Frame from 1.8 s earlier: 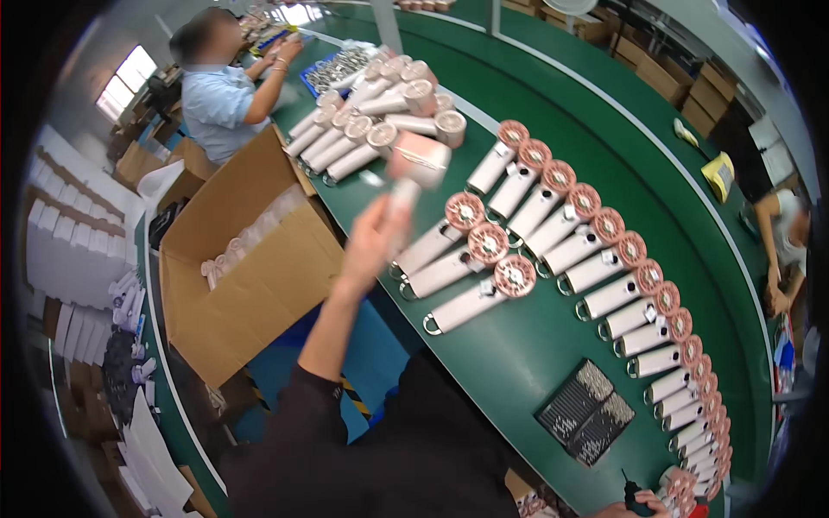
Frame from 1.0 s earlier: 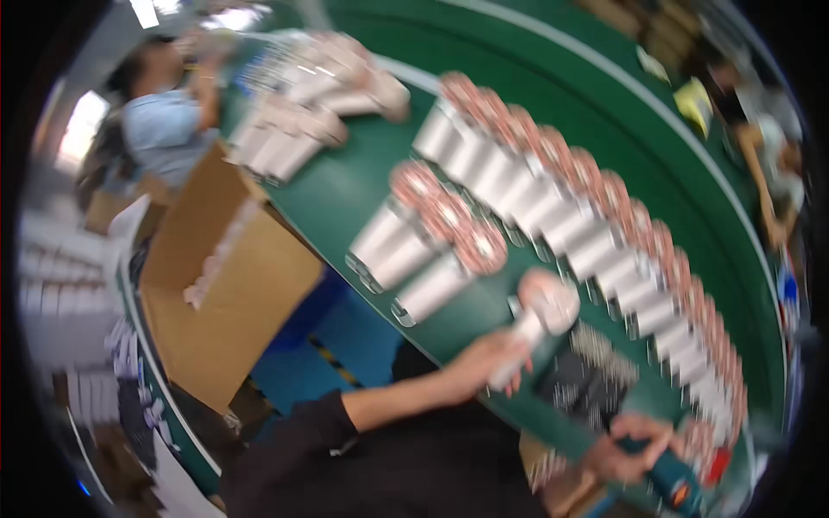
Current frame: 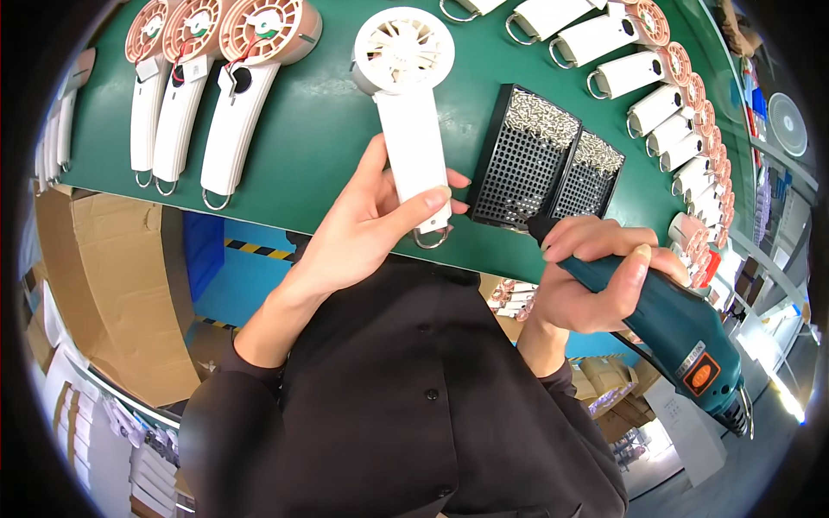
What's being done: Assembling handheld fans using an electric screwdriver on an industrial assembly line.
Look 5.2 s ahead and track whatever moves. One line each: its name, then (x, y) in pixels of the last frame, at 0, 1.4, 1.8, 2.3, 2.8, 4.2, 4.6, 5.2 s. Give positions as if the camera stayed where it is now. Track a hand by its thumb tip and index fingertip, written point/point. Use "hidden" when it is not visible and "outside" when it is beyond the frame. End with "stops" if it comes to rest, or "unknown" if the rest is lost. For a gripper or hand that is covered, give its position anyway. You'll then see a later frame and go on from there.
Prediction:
teal electric screwdriver: (654, 317) (662, 373) (667, 350) (663, 336) (667, 367) (570, 397) (569, 420) (646, 326)
white and pink handheld fan: (412, 123) (397, 133) (338, 106) (292, 104) stops
white and pink handheld fan: (69, 111) (69, 111) (69, 111) (69, 111) (67, 115) (449, 138) (449, 137) (389, 193)
left hand: (440, 191)/(431, 137) (339, 189)/(372, 122) (337, 164)/(296, 116) (100, 93)/(71, 104) (87, 111)/(78, 120) (458, 198)/(436, 124) (455, 198)/(439, 129) (359, 227)/(383, 163)
right hand: (644, 261)/(655, 248) (685, 374)/(704, 338) (682, 333)/(695, 300) (688, 322)/(676, 301) (683, 350)/(688, 328) (557, 377)/(593, 343) (556, 438)/(618, 395) (643, 283)/(650, 270)

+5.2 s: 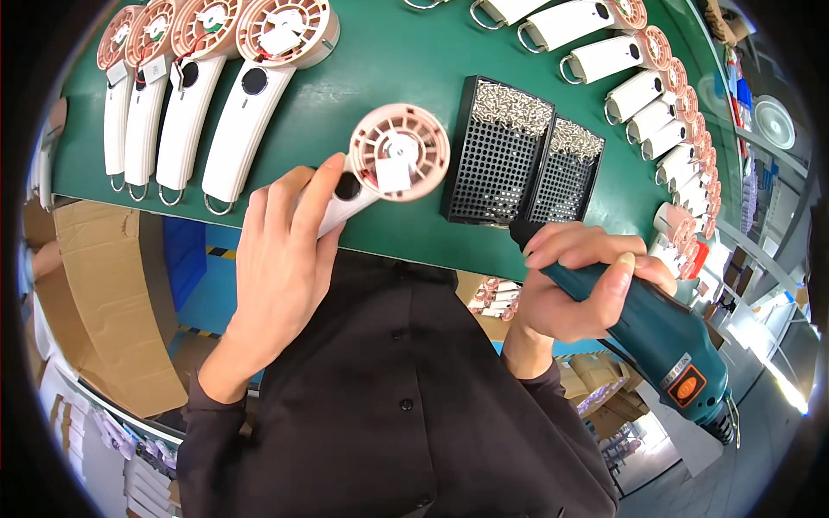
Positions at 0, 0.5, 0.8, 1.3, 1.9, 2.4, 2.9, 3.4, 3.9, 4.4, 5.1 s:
teal electric screwdriver: (635, 321) (643, 367) (605, 398) (546, 381) (598, 417) (634, 317) (635, 315) (565, 403) (511, 363) (667, 362) (664, 305)
white and pink handheld fan: (352, 188) (378, 206) (382, 209) (386, 206) (384, 205) (375, 205) (376, 212) (375, 218) (379, 220) (378, 218) (374, 211)
left hand: (326, 225)/(343, 156) (334, 241)/(396, 199) (333, 247)/(405, 214) (344, 245)/(410, 205) (341, 245)/(411, 206) (331, 240)/(399, 192) (331, 246)/(401, 201) (334, 255)/(398, 214) (340, 258)/(394, 221) (337, 252)/(403, 210) unknown
right hand: (629, 274)/(636, 259) (671, 363)/(695, 324) (650, 449)/(686, 384) (558, 359)/(580, 308) (627, 431)/(666, 386) (637, 267)/(652, 252) (645, 265)/(657, 251) (637, 458)/(683, 376) (505, 255)/(508, 221) (706, 369)/(723, 327) (662, 251)/(676, 247)

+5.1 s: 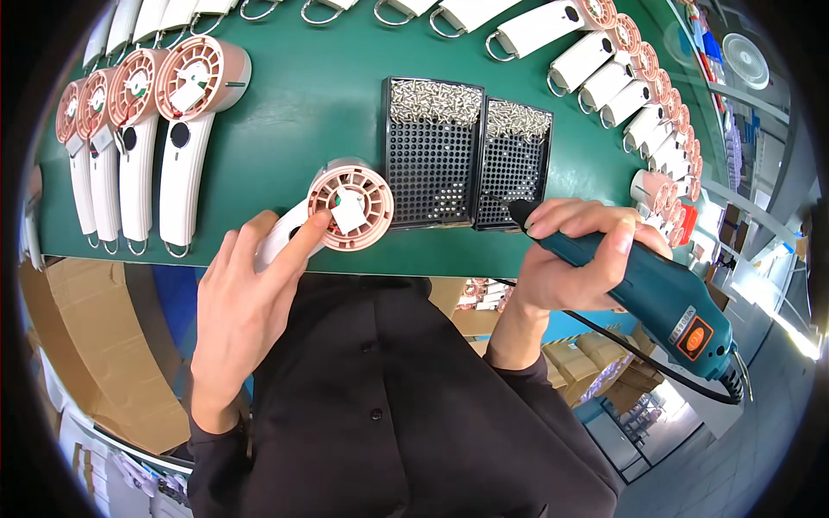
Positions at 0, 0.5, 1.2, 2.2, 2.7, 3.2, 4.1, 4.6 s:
teal electric screwdriver: (637, 287) (655, 316) (549, 347) (613, 448) (604, 417) (609, 394) (640, 302) (651, 330)
white and pink handheld fan: (311, 232) (306, 228) (321, 227) (543, 236) (598, 212) (622, 215) (634, 211) (634, 211)
right hand: (625, 226)/(645, 219) (671, 278)/(685, 259) (501, 247)/(535, 207) (619, 426)/(630, 415) (618, 390)/(625, 384) (625, 369)/(629, 364) (665, 274)/(662, 253) (670, 296)/(670, 273)

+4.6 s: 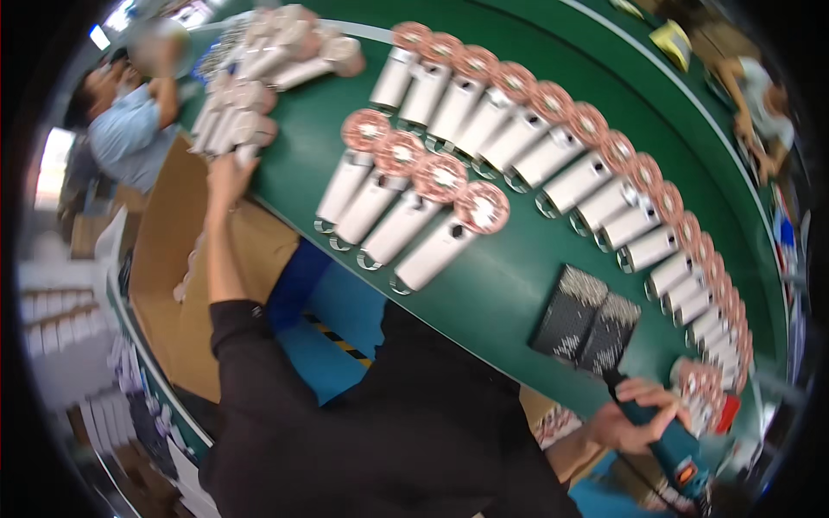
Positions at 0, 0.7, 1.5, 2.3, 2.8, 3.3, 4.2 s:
teal electric screwdriver: (661, 434) (646, 401) (618, 421) (568, 419) (582, 428) (630, 414) (598, 412)
white and pink handheld fan: (247, 145) (491, 304) (523, 286) (524, 286) (531, 295) (494, 299) (493, 323)
left hand: (244, 163)/(228, 163) (496, 328)/(488, 304) (521, 324)/(513, 275) (523, 325)/(514, 276) (529, 336)/(523, 289) (466, 325)/(487, 285) (456, 343)/(509, 325)
right hand: (675, 411)/(679, 399) (644, 364)/(657, 360) (639, 426)/(648, 397) (556, 418)/(583, 402) (560, 448)/(601, 416) (635, 392)/(647, 382) (628, 437)/(634, 385)

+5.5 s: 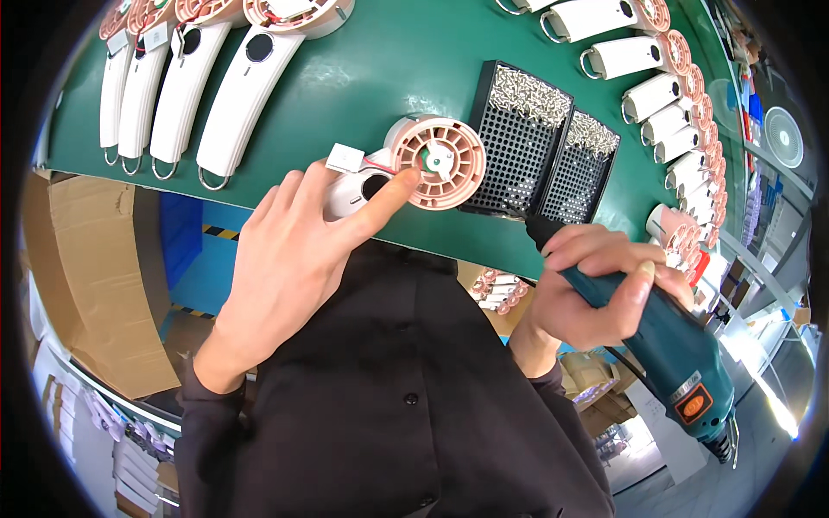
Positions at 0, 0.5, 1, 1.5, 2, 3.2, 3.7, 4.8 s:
teal electric screwdriver: (644, 330) (645, 332) (643, 336) (643, 359) (593, 407) (678, 319) (679, 322) (620, 341)
white and pink handheld fan: (382, 184) (384, 184) (387, 188) (390, 193) (400, 195) (368, 186) stops
right hand: (653, 285)/(664, 268) (657, 280)/(658, 270) (648, 287)/(653, 275) (681, 356)/(697, 322) (671, 439)/(743, 307) (680, 272)/(691, 273) (690, 280)/(697, 272) (495, 173)/(588, 179)

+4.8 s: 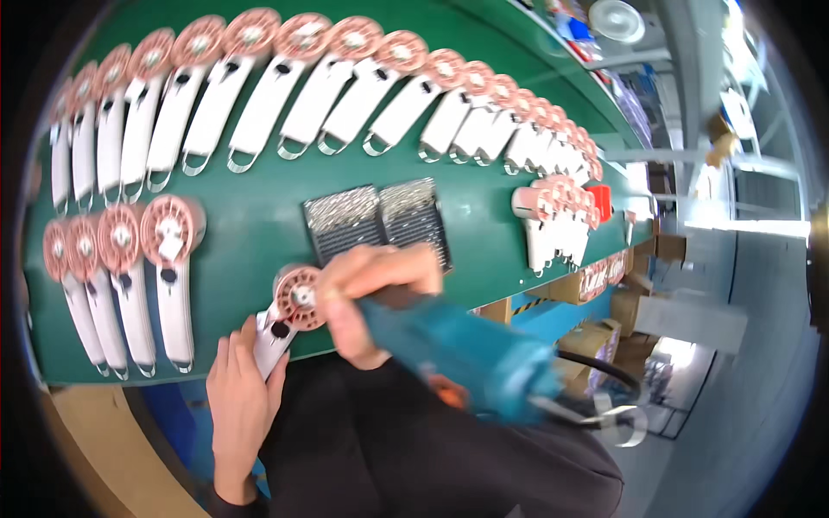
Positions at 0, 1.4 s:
teal electric screwdriver: (447, 350) (586, 385)
white and pink handheld fan: (281, 326) (513, 223)
left hand: (277, 358)/(248, 319) (507, 239)/(502, 208)
right hand: (313, 304)/(357, 278) (588, 359)/(590, 351)

